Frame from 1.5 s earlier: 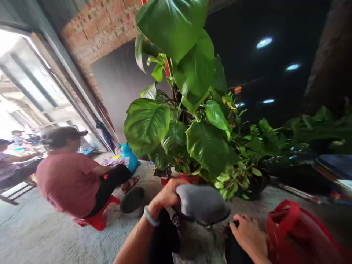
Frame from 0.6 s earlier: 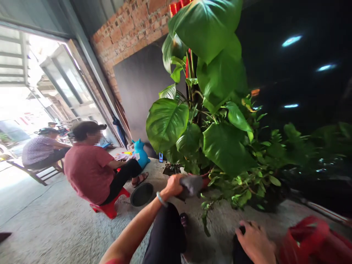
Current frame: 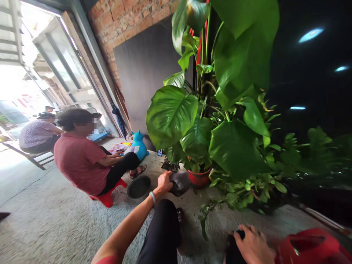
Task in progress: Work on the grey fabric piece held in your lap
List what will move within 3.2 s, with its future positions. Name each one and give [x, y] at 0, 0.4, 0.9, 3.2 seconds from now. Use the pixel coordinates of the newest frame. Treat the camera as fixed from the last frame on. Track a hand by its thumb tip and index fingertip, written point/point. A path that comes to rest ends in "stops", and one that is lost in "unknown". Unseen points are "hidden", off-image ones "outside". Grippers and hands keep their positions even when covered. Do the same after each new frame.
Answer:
grey cloth: [180, 183] [187, 182] [203, 174] hidden
left hand: [170, 184]/[174, 176] [182, 184]/[182, 178] [197, 178]/[198, 168] unknown

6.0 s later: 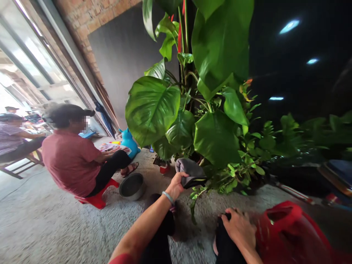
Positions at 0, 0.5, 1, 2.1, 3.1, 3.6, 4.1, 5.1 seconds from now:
grey cloth: hidden [198, 186] [216, 144] [202, 136] [183, 193] [196, 188] [162, 145] [165, 159]
right hand: [226, 213]/[225, 213] [229, 214]/[227, 214] [224, 214]/[221, 211] [222, 212]/[219, 211] [220, 215]/[219, 211] [179, 196]/[182, 194] [169, 158]/[168, 144] [178, 164]/[173, 153]

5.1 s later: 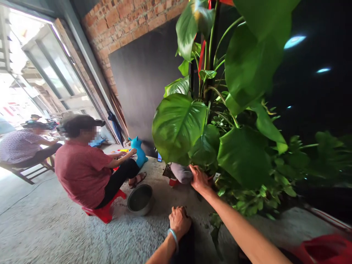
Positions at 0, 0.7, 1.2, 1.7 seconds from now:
grey cloth: [181, 173] [202, 203] stops
right hand: [196, 180]/[189, 167] [219, 204]/[206, 189] [219, 206]/[210, 192] [217, 207]/[210, 193]

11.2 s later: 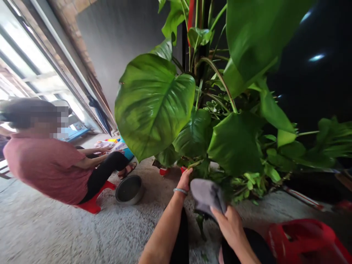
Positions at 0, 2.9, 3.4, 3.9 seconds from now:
grey cloth: [208, 197] [229, 207] [162, 190] [157, 191]
left hand: [193, 167]/[195, 167] [185, 192]/[184, 187] unknown
right hand: [214, 202]/[213, 202] [249, 219]/[242, 199] [180, 194]/[170, 175] [172, 190]/[160, 177]

